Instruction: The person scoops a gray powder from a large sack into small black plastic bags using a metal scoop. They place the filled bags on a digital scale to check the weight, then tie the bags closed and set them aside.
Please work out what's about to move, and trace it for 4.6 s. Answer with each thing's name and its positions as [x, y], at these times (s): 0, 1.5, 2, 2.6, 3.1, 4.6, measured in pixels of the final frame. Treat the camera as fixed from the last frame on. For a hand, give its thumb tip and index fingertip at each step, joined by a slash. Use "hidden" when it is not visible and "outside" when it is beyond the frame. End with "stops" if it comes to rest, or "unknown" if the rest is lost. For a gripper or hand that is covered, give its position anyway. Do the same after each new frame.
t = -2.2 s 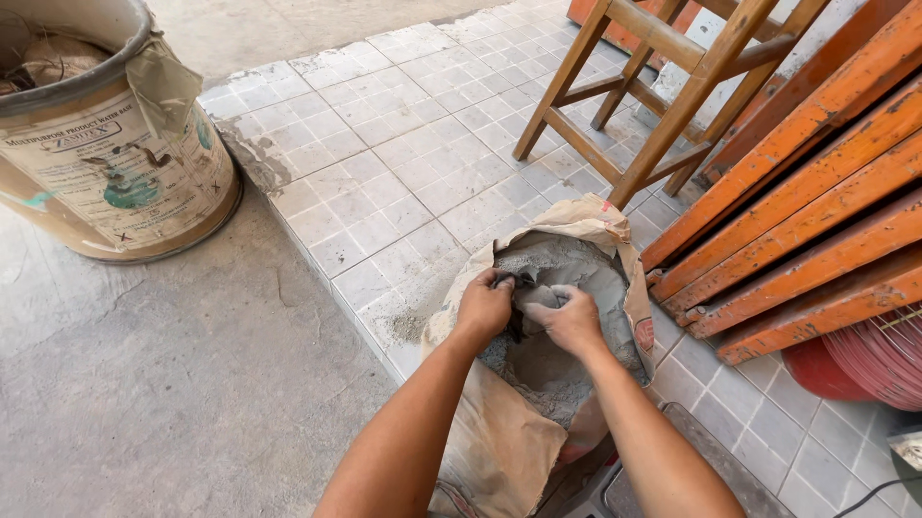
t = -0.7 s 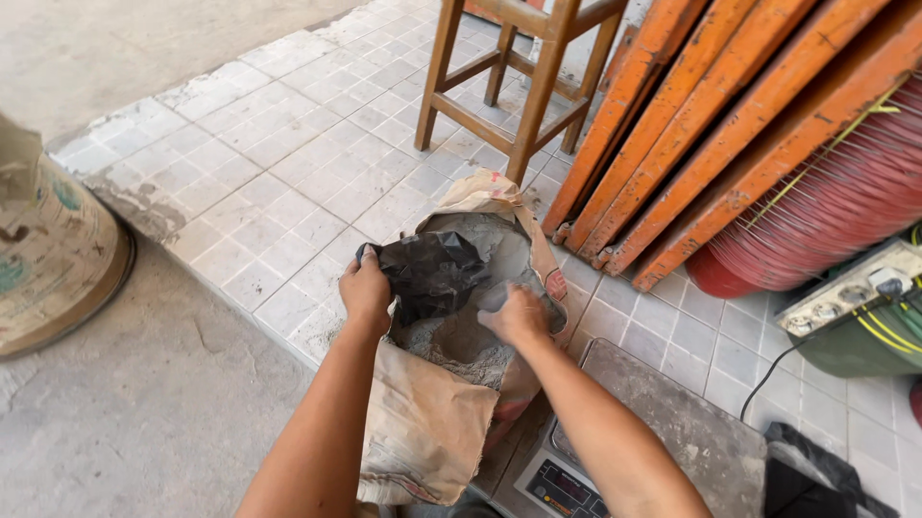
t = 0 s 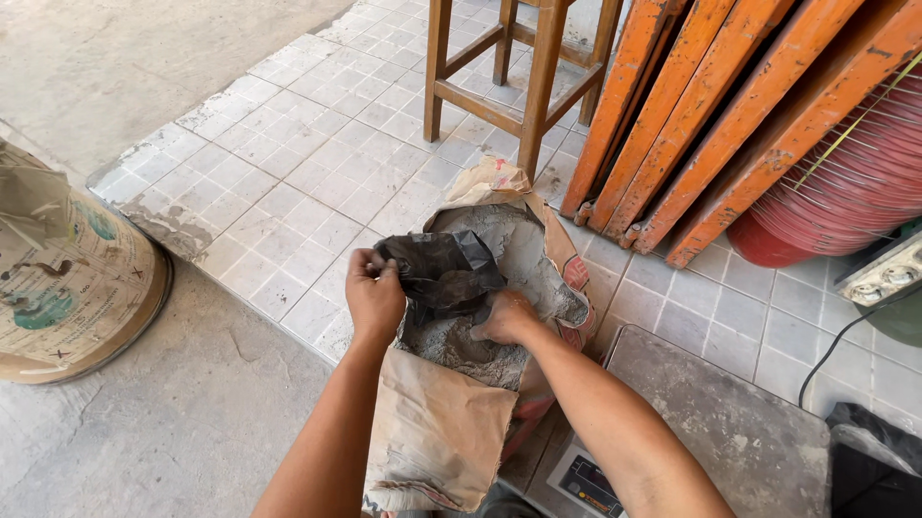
small black plastic bag: [439, 270] [449, 289] [435, 279] [420, 287] [437, 281] [434, 275]
gray cylindrical scoop cup: [484, 314] [510, 282] [458, 262] [431, 245] [519, 273] [505, 285]
left hand: [389, 264]/[382, 265] [431, 296]/[425, 252] [434, 286]/[414, 244] [416, 287]/[394, 246] [409, 277]/[379, 246] [429, 290]/[409, 249]
right hand: [470, 332]/[489, 311] [523, 246]/[525, 263] [455, 264]/[485, 248] [427, 276]/[433, 236] [500, 295]/[526, 260] [517, 265]/[521, 261]

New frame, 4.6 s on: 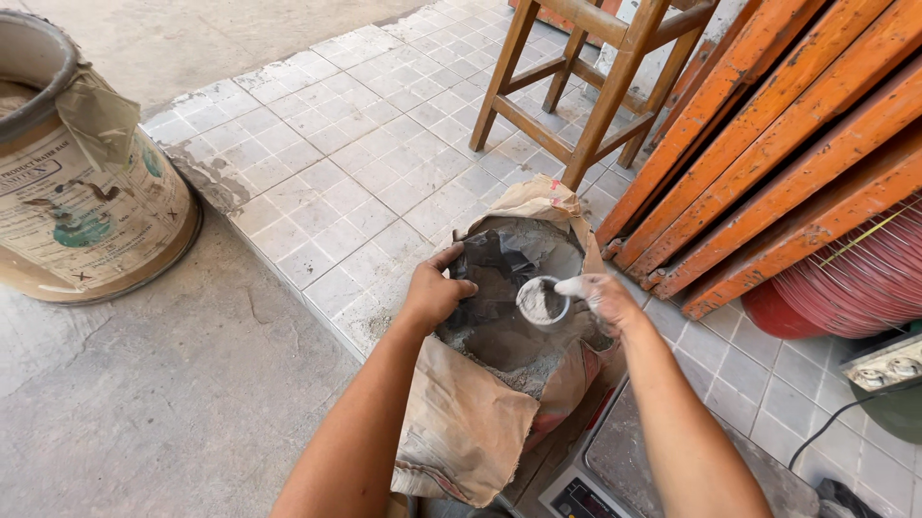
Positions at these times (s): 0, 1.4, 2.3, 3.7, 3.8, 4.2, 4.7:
small black plastic bag: [487, 276] [489, 289] [485, 288] [464, 297] [462, 296] [486, 288] [494, 283]
gray cylindrical scoop cup: [543, 301] [534, 310] hidden [486, 268] [489, 265] [567, 259] [530, 336]
left hand: [482, 289]/[467, 247] [470, 284]/[446, 248] [470, 287]/[449, 248] [470, 285]/[455, 251] [470, 285]/[453, 250] [469, 288]/[454, 255] [476, 298]/[475, 262]
right hand: [561, 285]/[563, 282] [523, 329]/[546, 291] [510, 356]/[528, 345] [479, 293]/[492, 246] [486, 290]/[485, 256] [556, 264]/[591, 247] [522, 267]/[535, 264]

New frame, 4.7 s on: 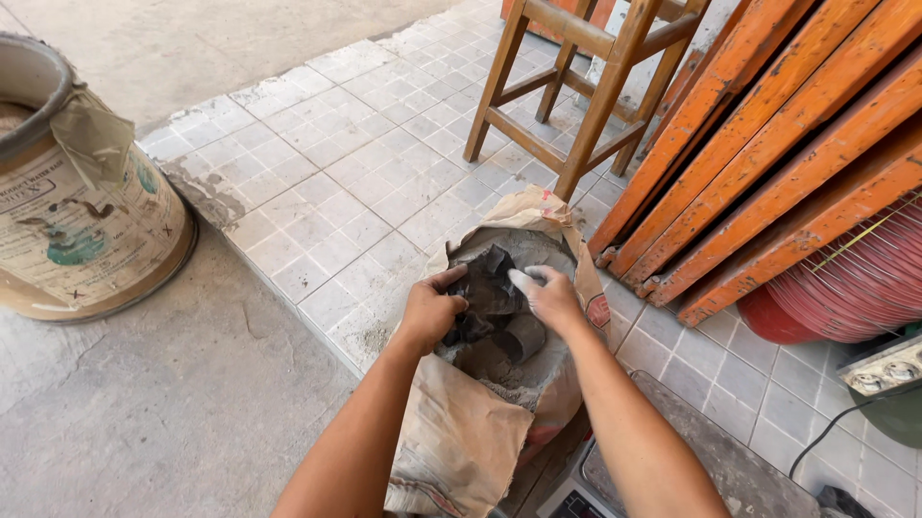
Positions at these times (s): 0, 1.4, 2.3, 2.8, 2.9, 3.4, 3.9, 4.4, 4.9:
small black plastic bag: [484, 292] [518, 304] [543, 303] [603, 301] [648, 323] [849, 463] outside [828, 512] outside
left hand: [466, 307]/[465, 272] [483, 222]/[477, 250] [537, 242]/[520, 229] [595, 224]/[587, 214] [643, 244]/[634, 229] [859, 379]/[860, 366] [879, 449]/[860, 443] [813, 439]/[807, 421] [783, 496]/[757, 447]
right hand: [512, 276]/[525, 272] [583, 253]/[575, 267] [600, 254]/[598, 267] [677, 262]/[667, 275] [731, 287]/[718, 297] outside outside outside outside

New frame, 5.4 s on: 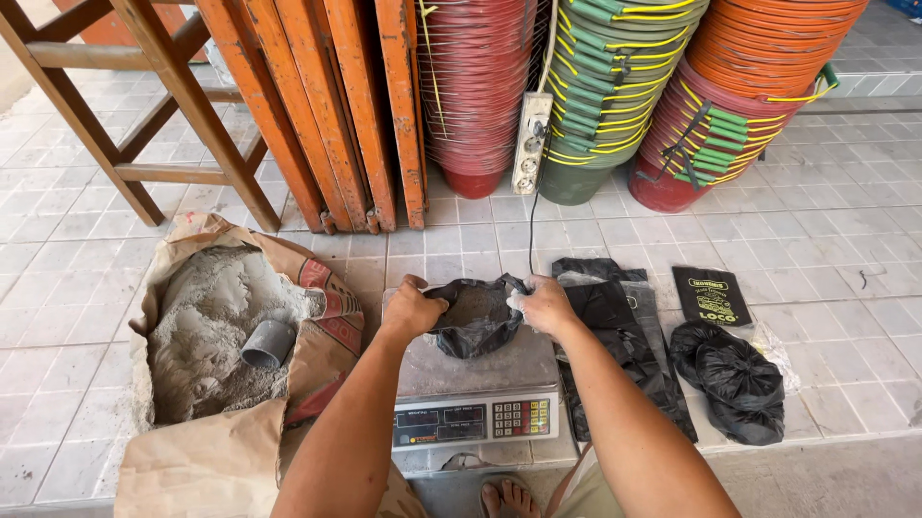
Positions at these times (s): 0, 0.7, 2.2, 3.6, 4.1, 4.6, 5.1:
small black plastic bag: [475, 317] [472, 319] [207, 311] [137, 365] [162, 370] [181, 369] [160, 391]
gray cylindrical scoop cup: [269, 344] [269, 344] hidden [229, 298] [240, 328] [213, 292] [172, 343]
left hand: [444, 303]/[424, 289] [440, 302]/[423, 293] [154, 255]/[138, 238] [112, 384]/[85, 347] [114, 377]/[112, 345] [125, 364]/[112, 338] [115, 364]/[89, 339]
right hand: [518, 299]/[520, 294] [513, 299]/[509, 298] [248, 223]/[250, 233] [246, 312]/[214, 277] [213, 319]/[237, 306] [188, 283]/[206, 265] [158, 371]/[119, 354]

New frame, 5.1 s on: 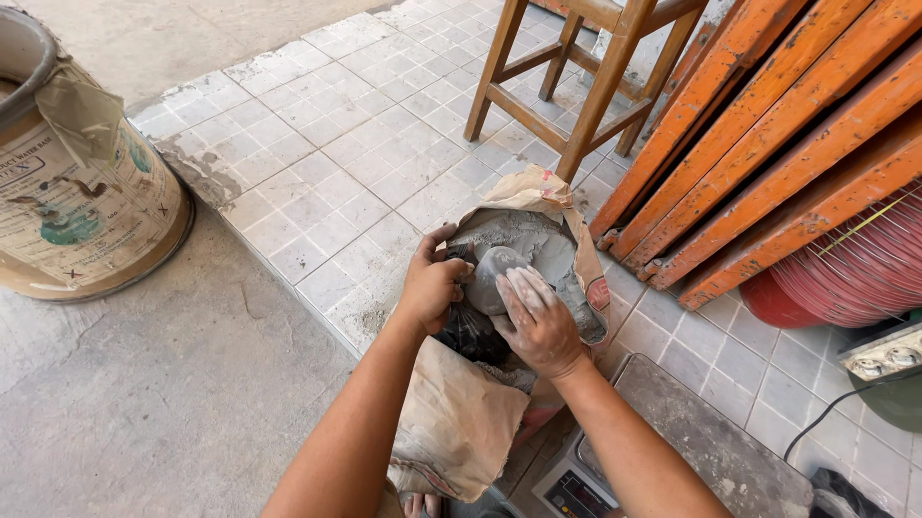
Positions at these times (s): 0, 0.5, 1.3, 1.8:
gray cylindrical scoop cup: [497, 279] [541, 257] [532, 270] [550, 254]
left hand: [465, 270]/[453, 232] [460, 287]/[463, 258] stops
right hand: [494, 306]/[494, 278] [529, 269]/[565, 244] [536, 272]/[561, 261] [540, 274]/[572, 242]

